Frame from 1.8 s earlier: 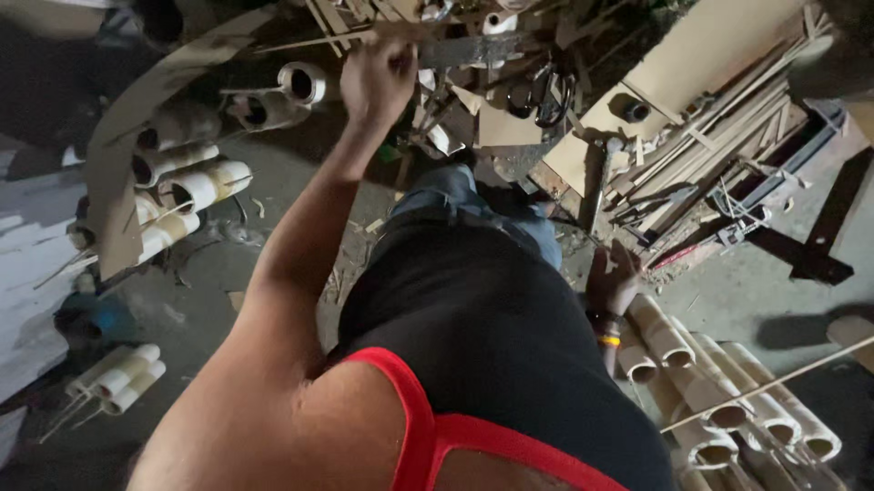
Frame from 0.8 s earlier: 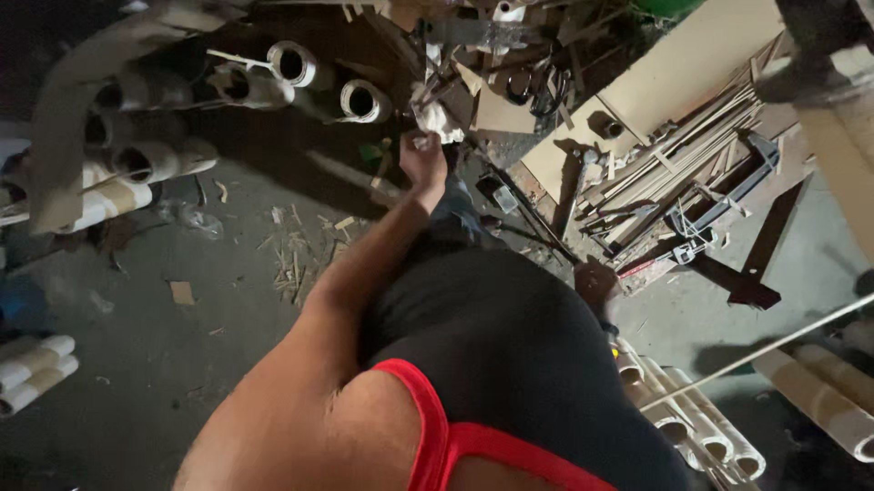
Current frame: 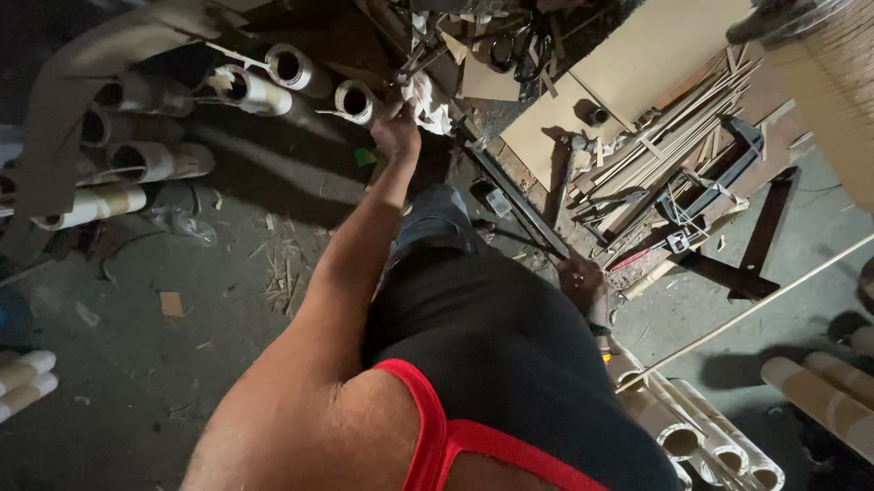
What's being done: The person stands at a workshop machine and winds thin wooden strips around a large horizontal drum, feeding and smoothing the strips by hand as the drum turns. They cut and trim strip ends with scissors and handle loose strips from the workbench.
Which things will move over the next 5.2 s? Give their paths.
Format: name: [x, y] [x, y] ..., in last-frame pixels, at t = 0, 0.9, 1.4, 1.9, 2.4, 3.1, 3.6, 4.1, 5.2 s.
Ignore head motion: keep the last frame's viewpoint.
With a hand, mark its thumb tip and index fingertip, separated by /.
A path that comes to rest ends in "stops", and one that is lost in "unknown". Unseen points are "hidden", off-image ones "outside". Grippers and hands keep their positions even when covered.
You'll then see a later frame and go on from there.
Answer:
white cloth tape: [419, 95] [410, 117] [473, 200] [598, 164] [560, 139] [541, 155] stops
left hand: [413, 89]/[403, 89] [404, 104]/[402, 99] [437, 236]/[446, 206] [573, 140]/[565, 136] [577, 147]/[561, 134] [463, 180]/[461, 169] [519, 186]/[522, 175] [531, 201]/[544, 183] [559, 193]/[575, 182]
right hand: [562, 265]/[570, 253] [549, 239]/[557, 223] [581, 135]/[559, 110] [645, 188]/[659, 164] [560, 144]/[572, 133] [595, 183]/[595, 195] [598, 190]/[604, 191] [576, 191]/[577, 192] [640, 150]/[646, 143]

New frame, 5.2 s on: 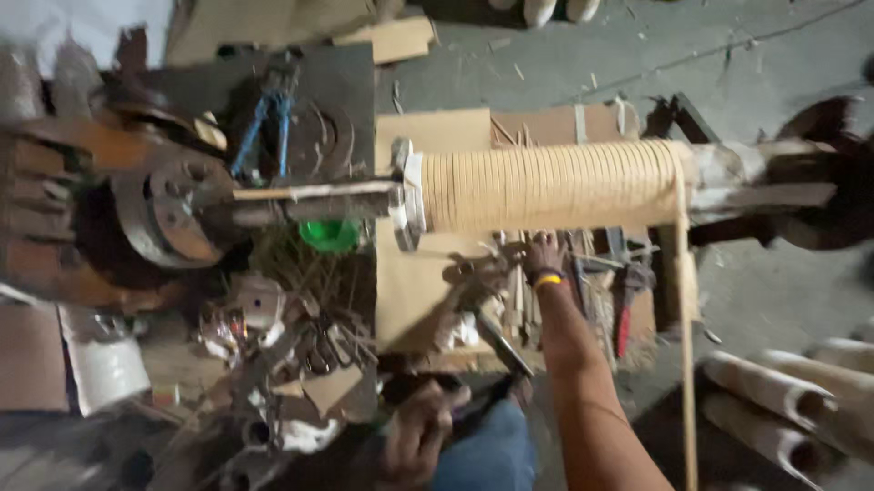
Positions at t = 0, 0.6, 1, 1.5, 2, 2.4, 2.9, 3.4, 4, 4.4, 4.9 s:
thin tan strip: hidden [602, 431] [709, 487] [665, 468] [625, 377] [625, 310] [650, 237] [649, 208] [648, 174] [647, 152] [770, 220]
left hand: [451, 421]/[458, 393] [586, 421]/[608, 399] outside/[686, 467] [634, 475]/[650, 448] [610, 371]/[626, 362] [601, 312]/[615, 311] [639, 262]/[666, 254] [640, 276]/[657, 275] [617, 230]/[640, 223] [622, 185]/[637, 179] [687, 188]/[703, 174]
right hand: [521, 254]/[521, 244] [633, 469]/[643, 452] outside/[758, 490] outside [632, 401]/[654, 381] [652, 325]/[672, 297] [673, 233]/[684, 218] [673, 214]/[682, 208] [680, 228]/[685, 227] [688, 246]/[697, 234] [705, 265]/[715, 251]

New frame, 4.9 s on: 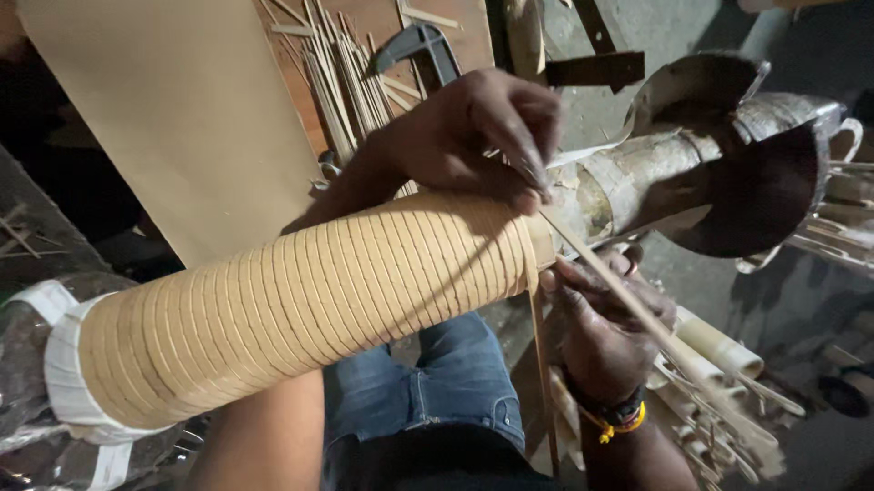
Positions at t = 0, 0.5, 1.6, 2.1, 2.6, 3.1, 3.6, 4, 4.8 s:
large black-handled scissors: [149, 442] [149, 442] [149, 442] [149, 442] [149, 442] [148, 374] outside outside [202, 334]
thin tan strip: [621, 291] [602, 331] hidden hidden outside outside outside outside outside
left hand: [523, 215]/[543, 196] [545, 251]/[557, 234] [423, 181]/[426, 175] [304, 228]/[301, 213] outside outside outside outside outside
right hand: [551, 279]/[561, 261] [557, 288]/[563, 281] [589, 261]/[596, 255] [640, 333]/[642, 299] [270, 378]/[271, 358] [177, 351]/[184, 323] [313, 485]/[328, 471] outside [220, 352]/[239, 344]

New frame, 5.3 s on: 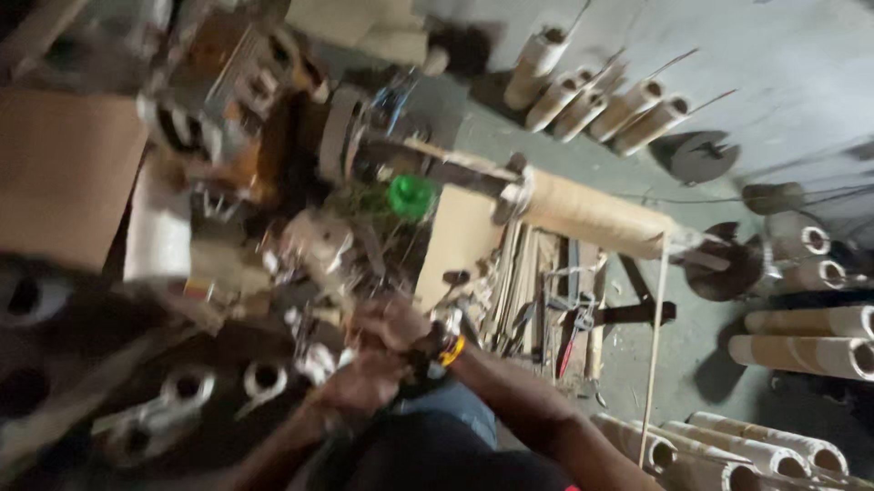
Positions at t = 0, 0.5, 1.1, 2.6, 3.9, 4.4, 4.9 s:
white cloth tape: [442, 326] [442, 326] [442, 326] [442, 326] [442, 326] [449, 327] [581, 376]
thin tan strip: [325, 298] [320, 278] [303, 318] [576, 407] hidden hidden hidden
left hand: [395, 391]/[394, 368] [313, 313]/[298, 286] [301, 351]/[289, 329] [545, 402]/[557, 401] [490, 382]/[484, 375] [460, 342]/[457, 341] [569, 389]/[577, 377]
right hand: [359, 325]/[352, 328] [376, 273]/[395, 230] [406, 189]/[427, 168] [600, 415]/[601, 415] [605, 422]/[593, 418] [589, 445]/[575, 442] [604, 388]/[590, 385]

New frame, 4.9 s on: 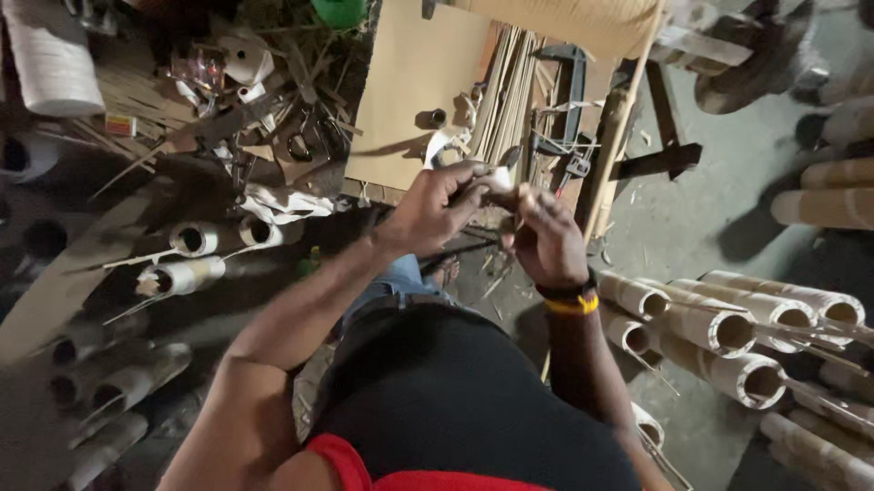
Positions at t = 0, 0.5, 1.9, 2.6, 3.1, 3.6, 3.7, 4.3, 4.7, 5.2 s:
white cloth tape: [471, 166] [455, 228] [437, 195] [471, 75] [489, 47] [514, 2] [536, 3] [578, 10] [583, 20] [597, 6]
left hand: [485, 197]/[500, 185] [357, 290]/[360, 280] [364, 277]/[367, 276] [447, 117]/[454, 93] [457, 62]/[472, 44] [504, 15]/[515, 1] [516, 21]/[533, 4] [572, 28]/[563, 15] [576, 38]/outside [595, 32]/[603, 10]
right hand: [532, 198]/[517, 196] [634, 121]/[618, 104] [540, 106]/[529, 88] [475, 112]/[463, 90] [527, 63]/[514, 36] [535, 18]/outside [556, 17]/outside [608, 12]/outside [616, 31]/outside [635, 16]/[619, 25]

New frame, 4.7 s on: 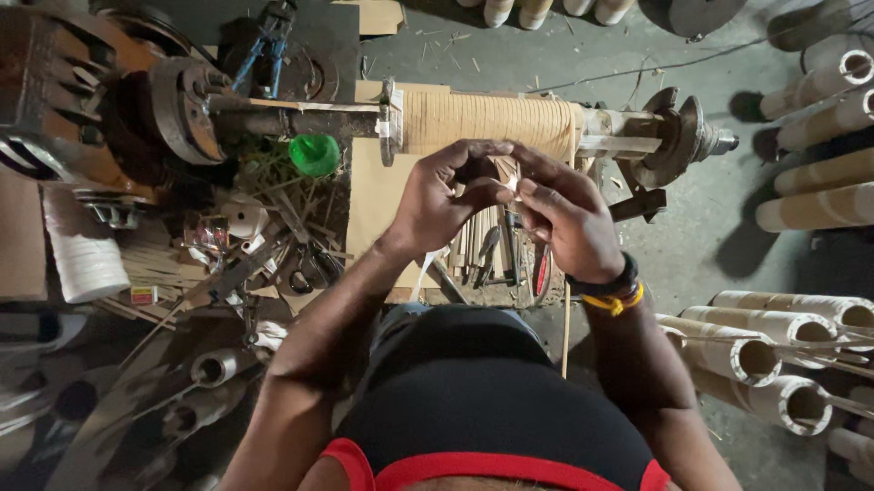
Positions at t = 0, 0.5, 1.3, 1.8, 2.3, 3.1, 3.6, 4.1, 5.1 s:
white cloth tape: [505, 180] [512, 173] [543, 185] [615, 253] [692, 272] [537, 249] [512, 237] [521, 239] [519, 231]
left hand: [503, 195]/[503, 162] [516, 191]/[518, 173] [537, 200]/[542, 189] [512, 219]/[511, 213] [642, 307]/[656, 303] [550, 239]/[563, 238] [427, 283]/[420, 241] [560, 207]/[565, 209] [558, 132]/[548, 132]
right hand: [532, 187]/[510, 154] [541, 178]/[533, 182] [571, 189]/[564, 193] unknown

